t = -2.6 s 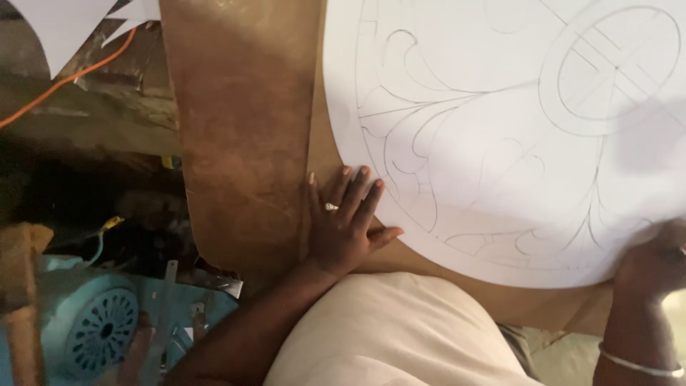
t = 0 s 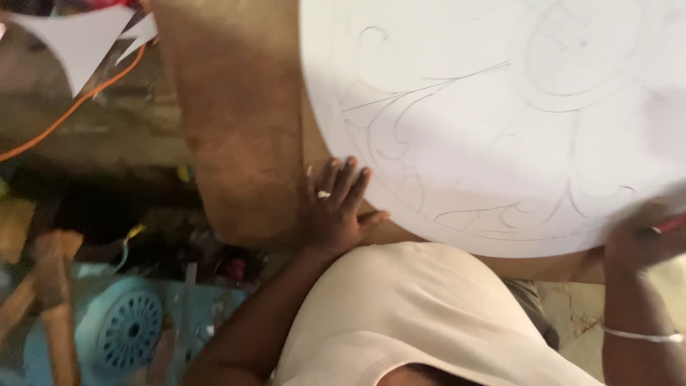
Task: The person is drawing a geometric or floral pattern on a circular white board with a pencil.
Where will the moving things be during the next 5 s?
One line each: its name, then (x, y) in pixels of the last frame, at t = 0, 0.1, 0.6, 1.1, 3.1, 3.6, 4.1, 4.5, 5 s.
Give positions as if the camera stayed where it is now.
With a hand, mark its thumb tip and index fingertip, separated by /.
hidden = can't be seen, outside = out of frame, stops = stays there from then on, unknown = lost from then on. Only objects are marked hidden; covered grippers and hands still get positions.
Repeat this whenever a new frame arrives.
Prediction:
circular white board with pencil pattern: (514, 102) (529, 97) (566, 82) (554, 92) (496, 112) stops
red pencil with black end: hidden (678, 225) outside outside hidden hidden hidden (515, 200) (425, 185)
left hand: (387, 215)/(367, 170) (388, 216)/(370, 170) (391, 216)/(375, 168) (392, 215)/(375, 168) (288, 367)/(285, 358) (301, 278)/(298, 247) (349, 229)/(339, 178) (350, 216)/(345, 173) (355, 205)/(351, 173)

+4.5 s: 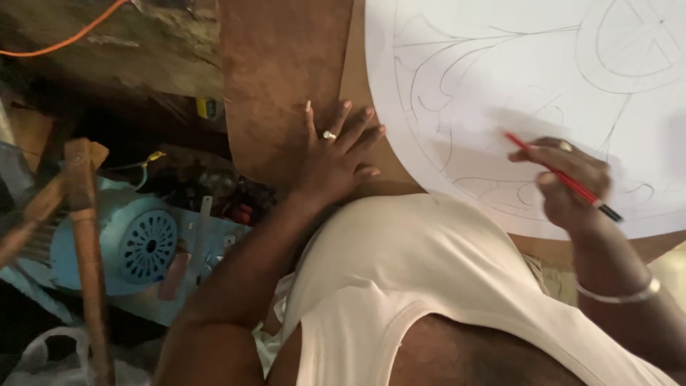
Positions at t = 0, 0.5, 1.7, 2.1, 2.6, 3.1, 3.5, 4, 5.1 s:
red pencil with black end: (561, 175) (468, 147) (455, 155) (455, 154) (456, 153) (457, 152) (457, 149) (466, 136) (465, 139)
left hand: (378, 175)/(383, 128) (386, 164)/(390, 129) (384, 157)/(383, 125) stops
right hand: (538, 155)/(526, 143) (441, 138)/(444, 135) (438, 140)/(438, 141) (439, 141)/(439, 141) (440, 139)/(440, 138) (441, 136)/(441, 136) (441, 136)/(441, 135) (447, 123)/(445, 126) (445, 125)/(444, 129)

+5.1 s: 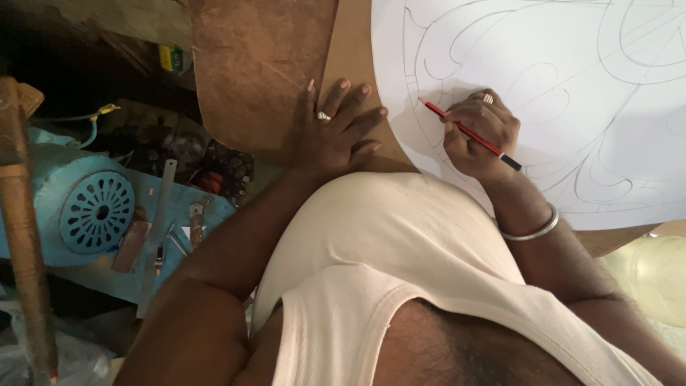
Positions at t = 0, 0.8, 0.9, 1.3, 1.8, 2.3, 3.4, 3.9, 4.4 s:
circular white board with pencil pattern: (566, 89) (566, 89) (566, 89) (566, 89) (566, 89) (566, 89) hidden hidden outside
red pencil with black end: (471, 134) (479, 123) (477, 127) (474, 127) (481, 148) (465, 163) hidden hidden hidden
left hand: (380, 148)/(382, 112) (380, 150)/(382, 114) (381, 150)/(382, 114) (379, 150)/(382, 114) (379, 150)/(381, 115) (378, 150)/(381, 114) (374, 151)/(379, 114) (379, 157)/(386, 123) (384, 160)/(395, 123)
right hand: (450, 118)/(449, 121) (457, 107)/(458, 111) (455, 109)/(457, 114) (451, 111)/(452, 115) (461, 131)/(457, 131) (446, 148)/(448, 149) unknown

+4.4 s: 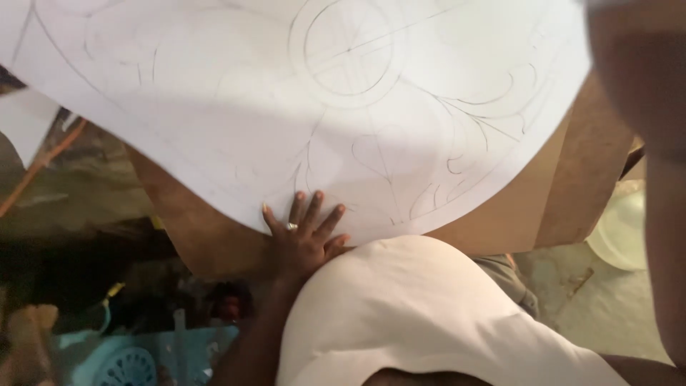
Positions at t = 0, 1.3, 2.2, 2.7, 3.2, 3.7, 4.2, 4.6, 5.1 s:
circular white board with pencil pattern: (345, 75) (336, 76) (291, 84) stops
red pencil with black end: hidden (552, 71) (552, 45) (552, 45) (551, 44) (547, 43) (545, 41) stops

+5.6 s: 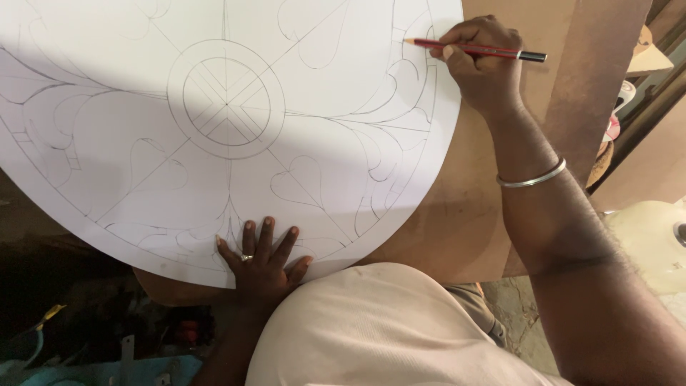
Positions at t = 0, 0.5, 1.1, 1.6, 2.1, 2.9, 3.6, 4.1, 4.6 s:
red pencil with black end: (476, 49) (475, 48) (475, 47) (474, 46) (474, 47) (466, 60) (464, 61) stops

